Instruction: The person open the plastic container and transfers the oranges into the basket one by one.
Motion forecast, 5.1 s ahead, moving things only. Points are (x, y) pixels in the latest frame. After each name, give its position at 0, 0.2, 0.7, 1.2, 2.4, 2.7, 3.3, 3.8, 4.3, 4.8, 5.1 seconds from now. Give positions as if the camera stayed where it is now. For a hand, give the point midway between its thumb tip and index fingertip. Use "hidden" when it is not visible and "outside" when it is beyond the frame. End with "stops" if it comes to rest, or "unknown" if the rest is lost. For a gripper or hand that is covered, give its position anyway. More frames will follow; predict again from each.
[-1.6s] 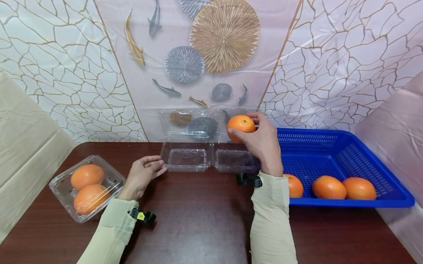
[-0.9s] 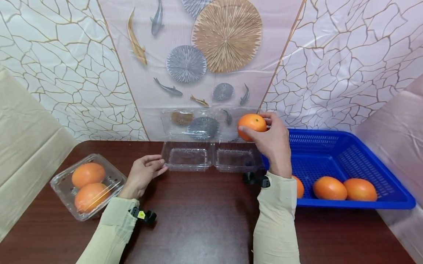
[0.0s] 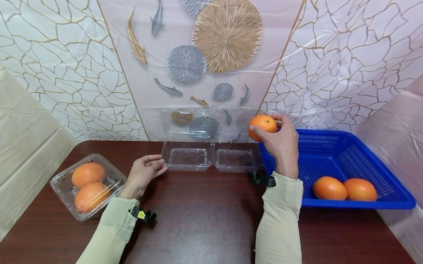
orange: (262, 128) (265, 129) (271, 131) (272, 135) (279, 144) (279, 150) (281, 165) stops
right hand: (265, 121) (268, 122) (273, 124) (276, 128) (282, 137) (281, 143) (276, 142) (271, 138) (269, 136) (264, 134) (259, 132)

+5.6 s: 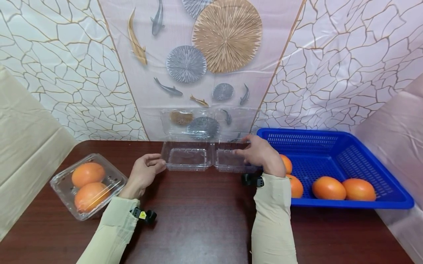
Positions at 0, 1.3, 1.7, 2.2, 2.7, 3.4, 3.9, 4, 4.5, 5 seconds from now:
left hand: (167, 158) (167, 157) (165, 157) (163, 155) (159, 150) (133, 149) (114, 151) (110, 152) (96, 153) (87, 159)
right hand: (240, 147) (234, 154) (234, 152) (229, 150) (210, 142) (186, 150) (173, 165) (170, 167) (154, 179) (140, 189)

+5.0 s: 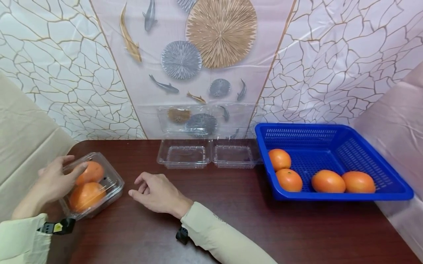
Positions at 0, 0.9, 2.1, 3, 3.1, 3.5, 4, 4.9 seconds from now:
clear plastic clamshell container: (89, 185) (91, 187) (113, 190) (132, 192) (135, 193) (145, 194) (159, 196) (185, 195)
orange: (87, 197) (89, 199) (115, 201) (138, 203) (141, 203) (155, 204) (170, 205) (198, 201)
left hand: (84, 159) (81, 163) (97, 169) (112, 176) (114, 177) (122, 185) (136, 190) (161, 195)
right hand: (138, 188) (128, 196) (153, 192) (174, 190) (176, 190) (187, 188) (199, 188) (220, 185)

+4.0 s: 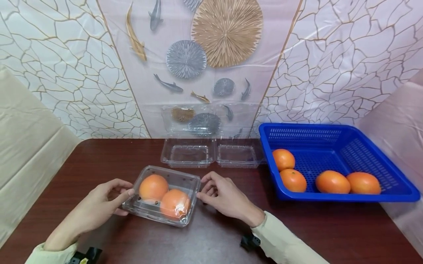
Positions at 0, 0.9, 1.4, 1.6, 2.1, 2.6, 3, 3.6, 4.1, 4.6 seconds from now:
clear plastic clamshell container: (163, 195) (189, 194) (198, 191) stops
orange: (175, 204) (203, 201) (213, 196) stops
left hand: (140, 189) (165, 194) (175, 197) (178, 200) (179, 202) (177, 203) (180, 205) (180, 208) stops
right hand: (203, 188) (224, 185) (228, 189) (227, 192) (228, 193) stops

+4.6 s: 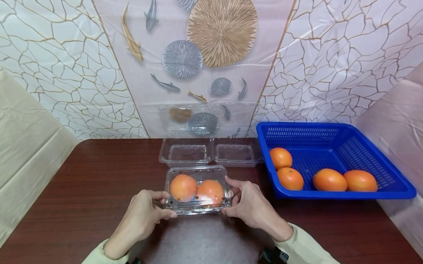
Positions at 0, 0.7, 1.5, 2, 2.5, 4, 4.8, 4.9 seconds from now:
clear plastic clamshell container: (196, 190) (198, 190) (200, 190) (200, 191) (200, 190) (204, 184) stops
orange: (210, 193) (212, 194) (214, 194) (215, 189) stops
left hand: (180, 207) (177, 207) (181, 211) (180, 210) (178, 200) (181, 196) stops
right hand: (227, 193) (228, 194) (231, 192) (233, 189) (230, 179) (231, 178) (228, 183) (226, 181)

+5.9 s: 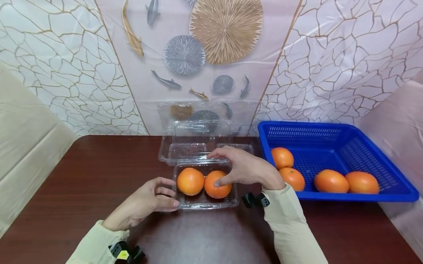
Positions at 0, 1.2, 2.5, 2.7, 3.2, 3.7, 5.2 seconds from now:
orange: (217, 184) (217, 184) (217, 185) (217, 185) (217, 182) (220, 178) (245, 161)
right hand: (215, 170) (213, 183) (215, 189) (215, 188) (215, 185) (217, 181) (241, 163)

